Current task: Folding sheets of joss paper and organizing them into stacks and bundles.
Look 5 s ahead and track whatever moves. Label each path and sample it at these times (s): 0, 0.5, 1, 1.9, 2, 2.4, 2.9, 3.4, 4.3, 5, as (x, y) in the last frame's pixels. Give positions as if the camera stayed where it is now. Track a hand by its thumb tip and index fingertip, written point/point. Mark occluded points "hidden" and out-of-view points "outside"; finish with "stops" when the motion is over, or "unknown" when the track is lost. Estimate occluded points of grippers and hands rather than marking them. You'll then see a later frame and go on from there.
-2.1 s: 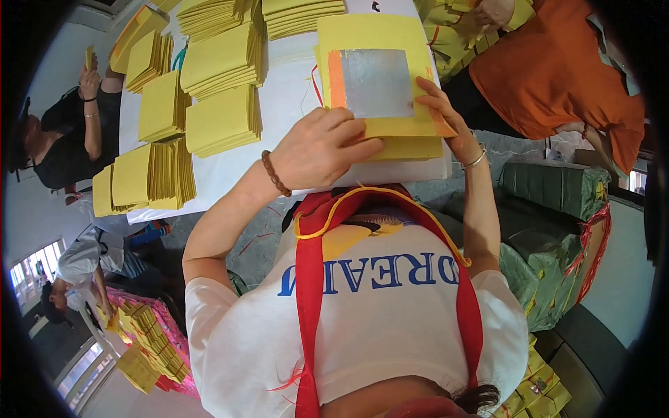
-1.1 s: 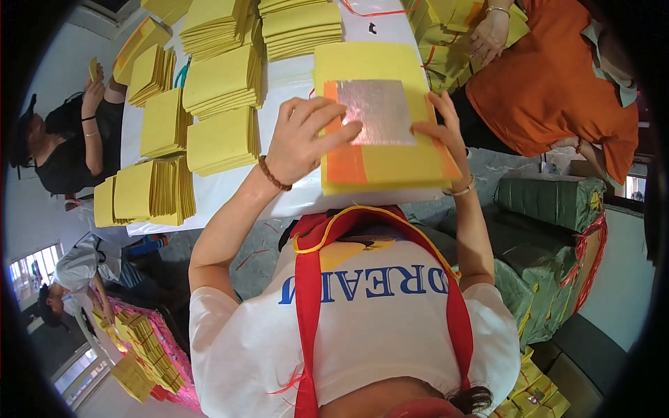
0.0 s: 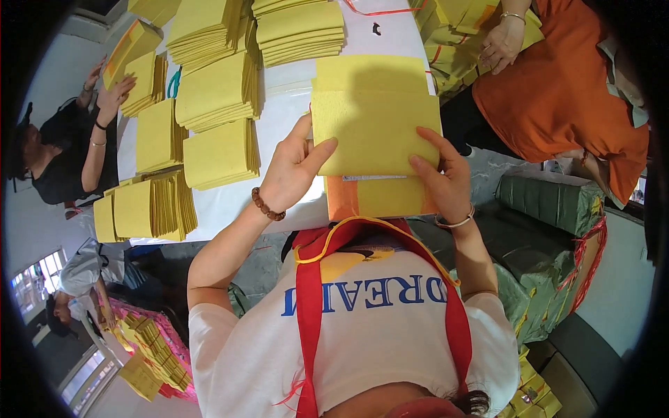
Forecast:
yellow joss paper sheets with silver foil: (376, 134) (377, 130) (376, 131) (372, 128) (366, 130) (367, 135) (371, 122) (208, 157) (218, 148) (214, 150)
left hand: (335, 142)/(327, 111) (330, 139)/(312, 94) (335, 137)/(328, 108) (390, 163)/(400, 123) (390, 163)/(399, 123) (391, 175)/(400, 133) (356, 145)/(371, 114) (208, 167)/(214, 145) (222, 158)/(220, 151) (349, 205)/(353, 195)

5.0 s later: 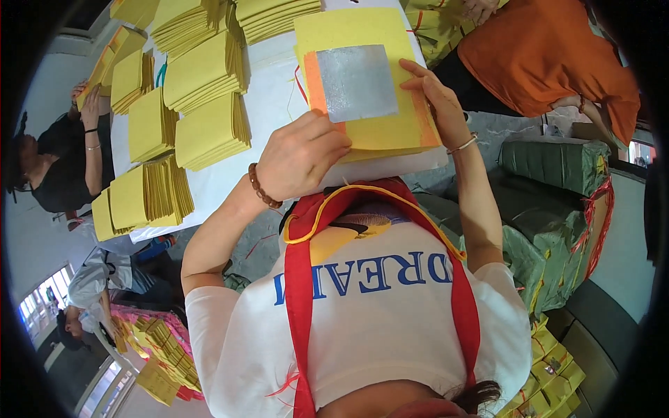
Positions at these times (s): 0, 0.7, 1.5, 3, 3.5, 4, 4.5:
left hand: (341, 153)/(343, 141) (333, 131)/(333, 136) (331, 137)/(338, 119) (320, 107)/(287, 70) (307, 102)/(283, 69) (385, 152)/(389, 90) (373, 152)/(377, 98)
right hand: (423, 79)/(401, 87) (429, 80)/(399, 87) (409, 111)/(399, 95) (406, 106)/(406, 93) (405, 102)/(405, 90) (407, 101)/(406, 90) (379, 164)/(376, 115)

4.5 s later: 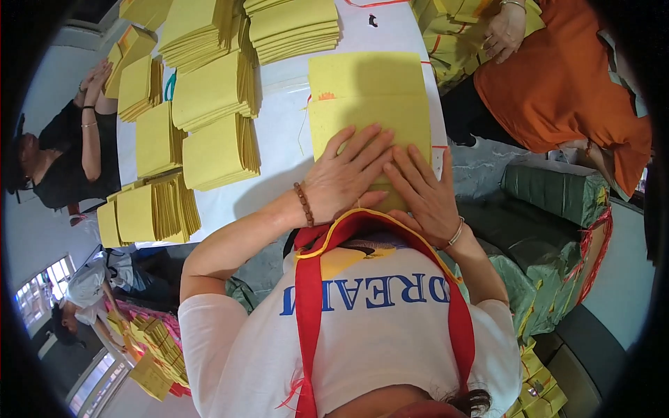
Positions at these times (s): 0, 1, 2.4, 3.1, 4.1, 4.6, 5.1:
yellow joss paper sheets with silver foil: (370, 138) (209, 149) stops
left hand: (381, 198)/(390, 145) (205, 167)/(213, 144) (351, 211)/(365, 183) (351, 177)/(348, 177) (353, 210)/(380, 193) (355, 208)/(368, 188) (352, 184)/(354, 181)
right hand: (385, 211)/(387, 163) (415, 176)/(418, 137) (408, 175)/(407, 150) (439, 147)/(415, 149) (423, 166)/(418, 155) (425, 161)/(415, 144) (446, 164)/(419, 135)

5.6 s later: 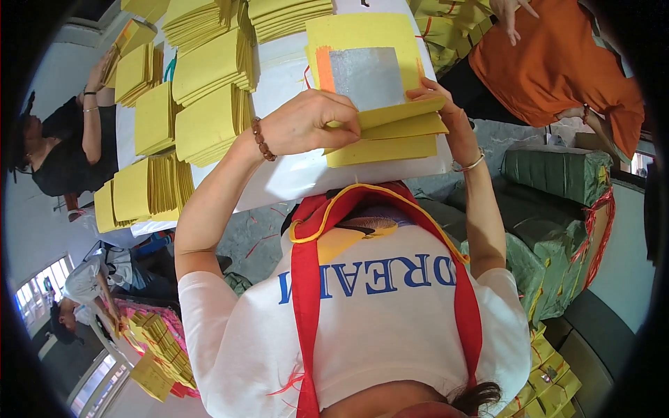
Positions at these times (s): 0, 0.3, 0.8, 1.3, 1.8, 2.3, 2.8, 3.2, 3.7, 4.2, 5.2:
yellow joss paper sheets with silver foil: (366, 82) (367, 83) (367, 81) (369, 81) (384, 94) (373, 129) (374, 96) (373, 95) (371, 91) stops
left hand: (350, 139)/(347, 135) (349, 138)/(348, 135) (350, 140)/(349, 136) (345, 140)/(364, 110) (333, 118)/(354, 102) (338, 159)/(347, 137) (338, 110)/(328, 81) (335, 107)/(309, 62) (364, 112)/(375, 61) (389, 149)/(401, 97) (396, 120)/(407, 90)
right hand: (449, 113)/(413, 102) (450, 116)/(413, 103) (442, 132)/(412, 104) (415, 117)/(414, 98) (424, 116)/(426, 95) (422, 154)/(416, 138) (416, 118)/(420, 90) (411, 110)/(414, 84) (412, 107)/(414, 83) (409, 123)/(419, 86) (434, 127)/(436, 93)

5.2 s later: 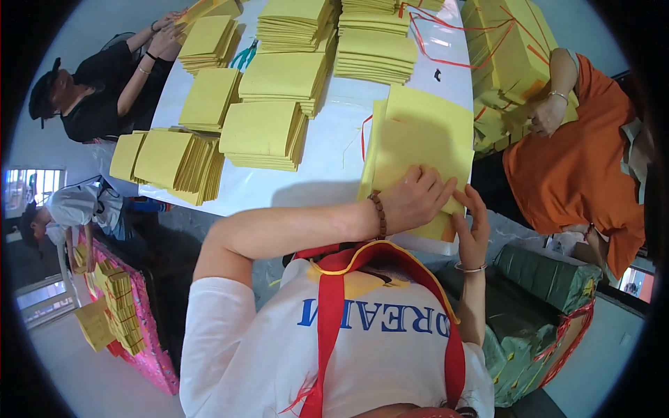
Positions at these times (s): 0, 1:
yellow joss paper sheets with silver foil: (416, 165) (268, 127)
left hand: (429, 199)/(449, 178) (256, 143)/(270, 127)
right hand: (457, 214)/(470, 186) (463, 196)/(471, 175)

